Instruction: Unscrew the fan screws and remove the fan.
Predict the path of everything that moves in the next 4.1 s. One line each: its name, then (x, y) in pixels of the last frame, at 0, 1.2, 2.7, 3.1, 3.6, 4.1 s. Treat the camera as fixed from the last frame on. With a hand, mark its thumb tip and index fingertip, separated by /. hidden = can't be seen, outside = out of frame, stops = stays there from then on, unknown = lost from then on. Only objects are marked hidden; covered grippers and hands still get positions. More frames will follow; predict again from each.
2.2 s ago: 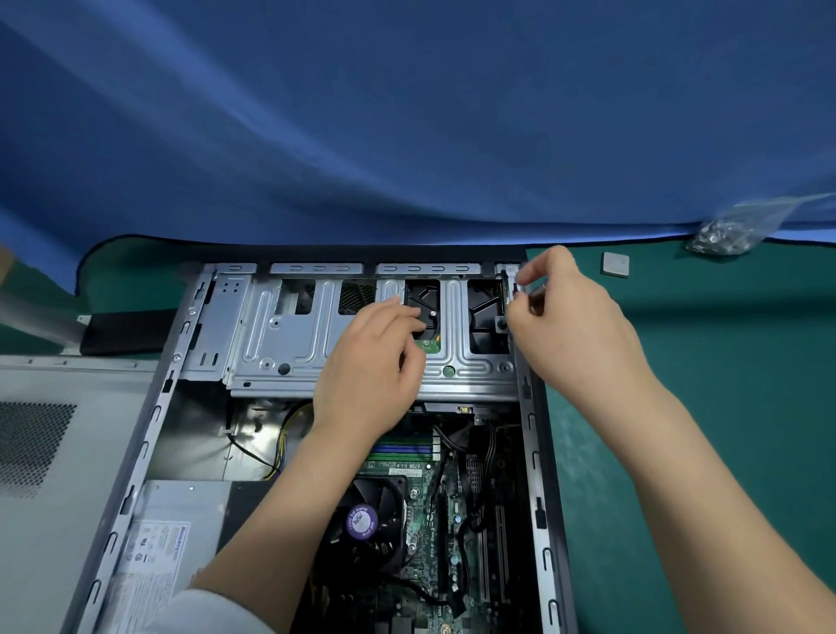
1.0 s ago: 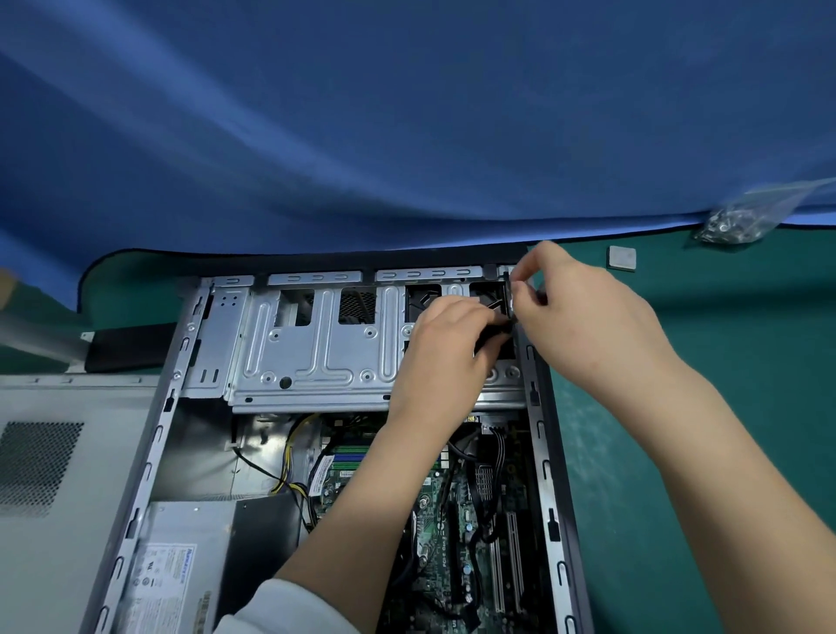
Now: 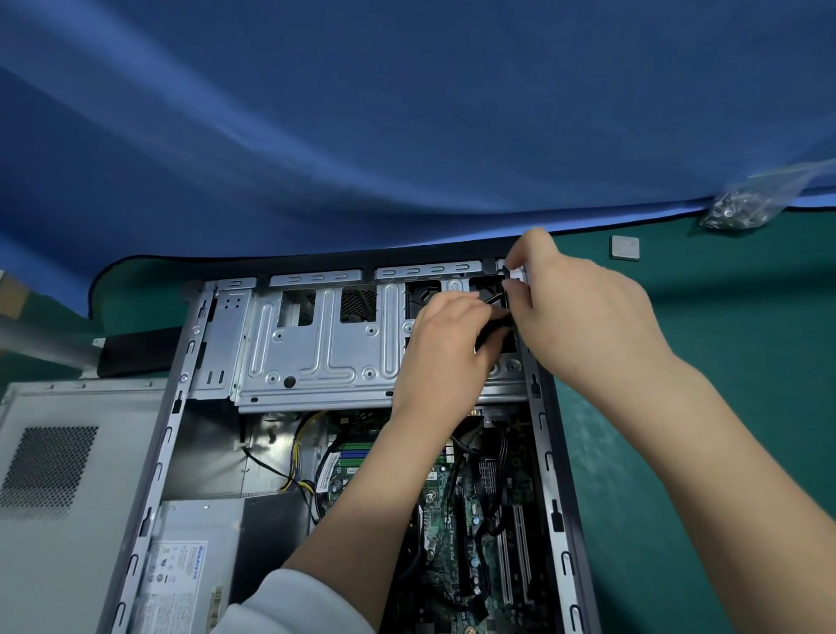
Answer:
slim gray screwdriver: (506, 318) (533, 294) (541, 270) (538, 273) (367, 308) (219, 303)
small silver screw: hidden hidden hidden (455, 305) (324, 335) (193, 333)
left hand: (498, 332)/(501, 315) (498, 326)/(498, 314) (508, 312)/(497, 311) (453, 298)/(459, 305) (334, 328)/(343, 339) (207, 329)/(215, 321)
right hand: (512, 269)/(520, 263) (519, 278)/(512, 264) (522, 277)/(510, 275) (498, 266)/(501, 271) (333, 337)/(334, 314) (194, 326)/(179, 297)

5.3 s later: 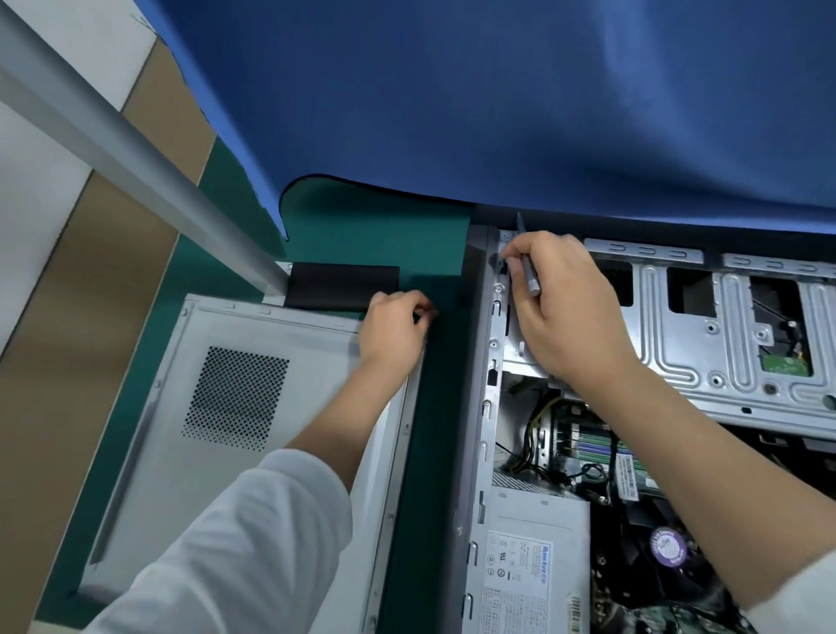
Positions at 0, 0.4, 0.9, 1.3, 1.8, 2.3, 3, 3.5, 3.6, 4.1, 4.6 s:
slim gray screwdriver: (528, 261) (527, 264) (537, 261) (816, 325) outside outside outside outside outside outside (819, 416)
left hand: (426, 309)/(430, 305) (429, 300)/(424, 297) (428, 304)/(437, 303) (598, 350)/(602, 340) (762, 402)/(749, 383) (764, 386)/(762, 372) (774, 384)/(776, 368) (747, 392)/(771, 378) (767, 391)/(783, 380) (748, 385)/(781, 372) (746, 393)/(794, 383)
right hand: (513, 263)/(505, 257) (513, 264)/(504, 258) (521, 261)/(510, 243) (777, 311)/(778, 310) outside outside outside/(817, 377) (806, 395)/outside (815, 391)/outside (810, 397)/outside (810, 414)/(831, 399)

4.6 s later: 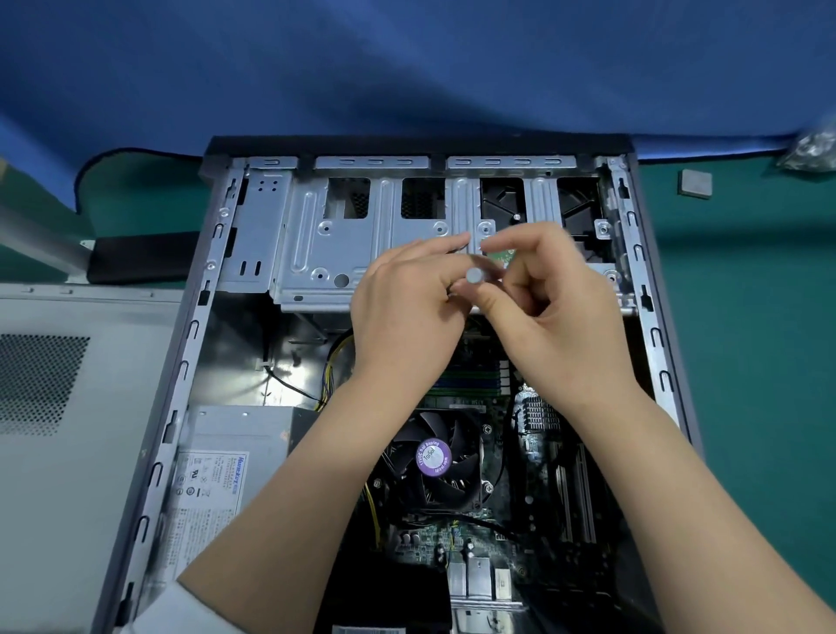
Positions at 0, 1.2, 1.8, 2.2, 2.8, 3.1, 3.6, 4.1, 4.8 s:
slim gray screwdriver: (474, 277) (499, 216) (498, 261) stops
left hand: (460, 282)/(500, 264) (505, 288)/(468, 272) (506, 286)/(473, 275) (503, 288)/(482, 260) (501, 285)/(479, 265) (502, 284)/(478, 264) (499, 286)/(476, 268) stops
right hand: (464, 275)/(482, 259) (438, 206)/(483, 244) (473, 202)/(515, 215) (497, 225)/(497, 198) (493, 235)/(484, 212) (499, 210)/(494, 183) (486, 201)/(497, 174) (505, 205)/(484, 167) (502, 195)/(488, 153)

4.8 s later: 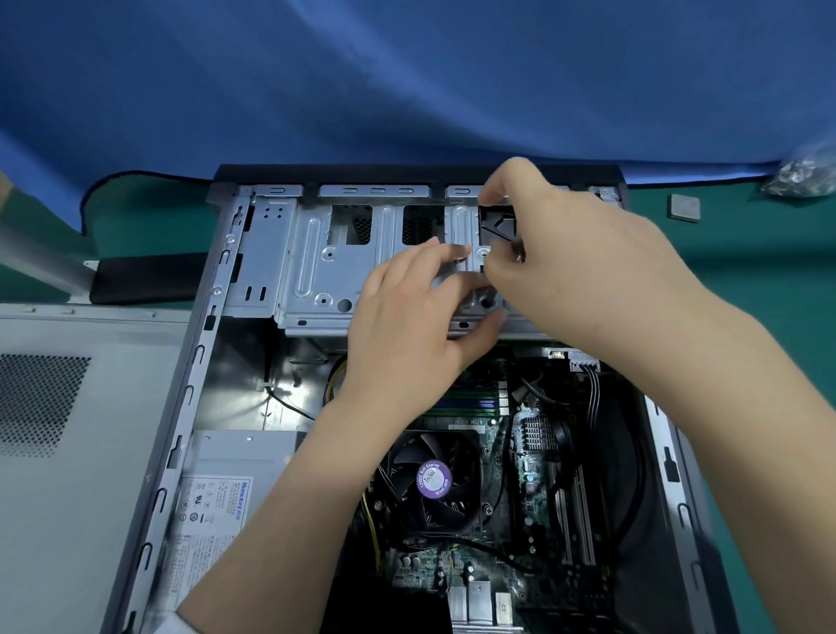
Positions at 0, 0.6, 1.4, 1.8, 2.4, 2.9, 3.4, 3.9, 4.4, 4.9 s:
slim gray screwdriver: (496, 285) (515, 241) (567, 283) (600, 271) (579, 282) (247, 213) (245, 194) (243, 194) (78, 210) (249, 343)
small silver screw: (486, 302) hidden hidden hidden (426, 272) hidden hidden hidden hidden (240, 283)
left hand: (496, 312)/(474, 296) (480, 300)/(476, 287) (489, 292)/(483, 289) (487, 285)/(485, 289) (421, 270)/(410, 271) (127, 236)/(132, 243) (224, 291)/(234, 286) (229, 280)/(233, 276) (102, 166)/(141, 194) (240, 352)/(237, 357)
right hand: (500, 227)/(487, 187) (485, 250)/(471, 203) (535, 279)/(529, 258) (561, 262)/(559, 243) (546, 272)/(522, 256) (225, 211)/(242, 216) (251, 222)/(241, 203) (241, 211)/(238, 201) (95, 230)/(112, 193) (260, 250)/(266, 238)

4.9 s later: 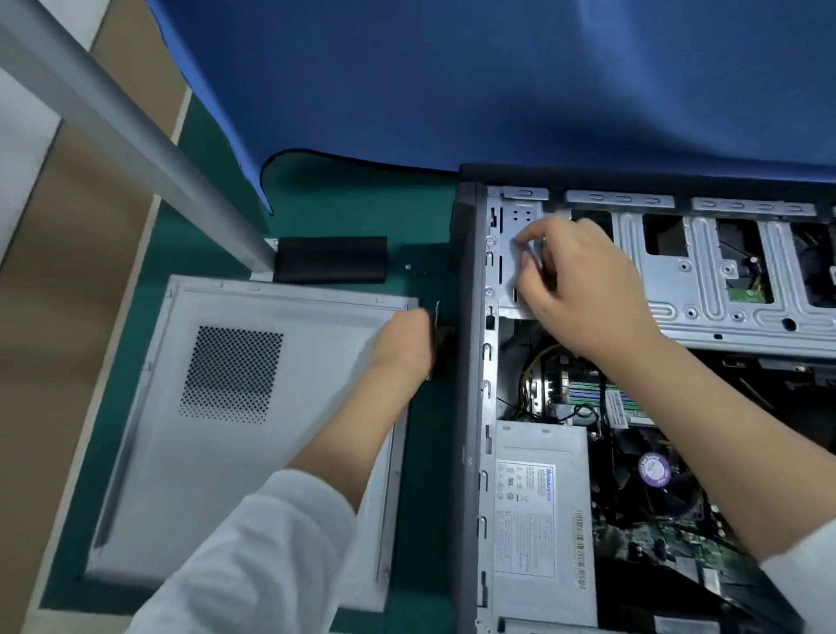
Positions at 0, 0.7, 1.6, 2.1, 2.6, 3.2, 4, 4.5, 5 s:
slim gray screwdriver: (435, 329) (444, 351) hidden hidden hidden hidden hidden hidden hidden
black hard drive with green circuit board: (745, 268) (745, 268) (745, 268) (745, 268) (784, 371) (780, 420) (723, 417) (660, 317) (624, 266)
black drive power cable: hidden hidden outside outside outside hidden hidden (776, 436) (774, 417)
left hand: (423, 337)/(419, 341) (430, 274)/(442, 257) (675, 364)/(657, 316) (748, 406)/(725, 370) (738, 370)/(721, 367) (781, 450)/(778, 446) (808, 481)/(739, 451) (672, 366)/(609, 332) (723, 282)/(726, 254)
right hand: (524, 254)/(520, 241) (546, 257)/(528, 255) outside/(835, 379) (833, 408)/(814, 433) (821, 423)/outside (835, 419)/outside (784, 397)/(757, 420) (748, 342)/(751, 327) (767, 301)/(764, 339)

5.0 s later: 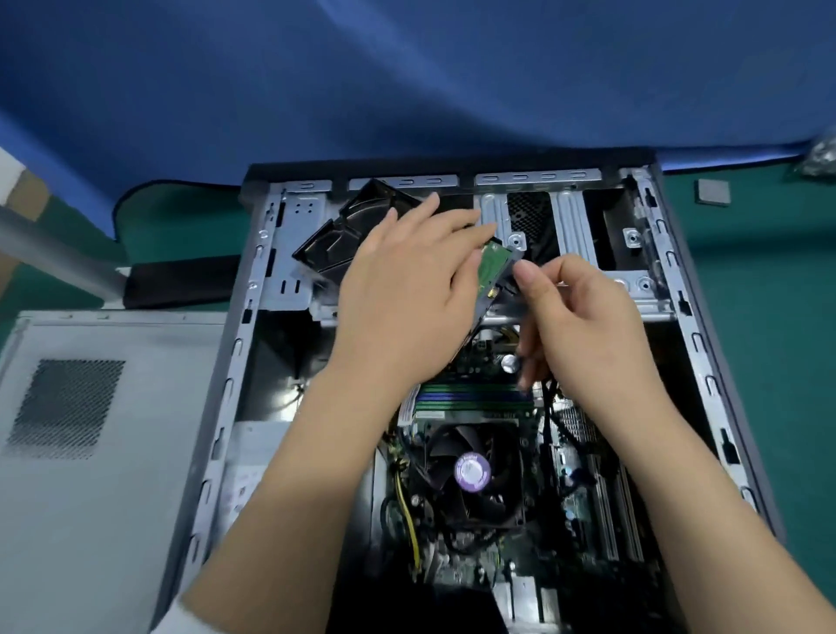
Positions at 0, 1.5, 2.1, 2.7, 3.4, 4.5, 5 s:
black hard drive with green circuit board: (398, 246) (396, 265) stops
black drive power cable: (546, 390) (512, 314) (512, 316) (500, 320) (500, 315) (498, 315) (494, 317)
left hand: (471, 247)/(492, 222) (470, 260)/(503, 250) (476, 259)/(509, 247) (479, 255)/(511, 250) (483, 251)/(506, 257) stops
right hand: (519, 262)/(526, 304) (504, 329)/(512, 272) (489, 323)/(500, 288) (509, 292)/(525, 291) (505, 292)/(500, 329) (500, 294)/(512, 334) (500, 296)/(501, 338)

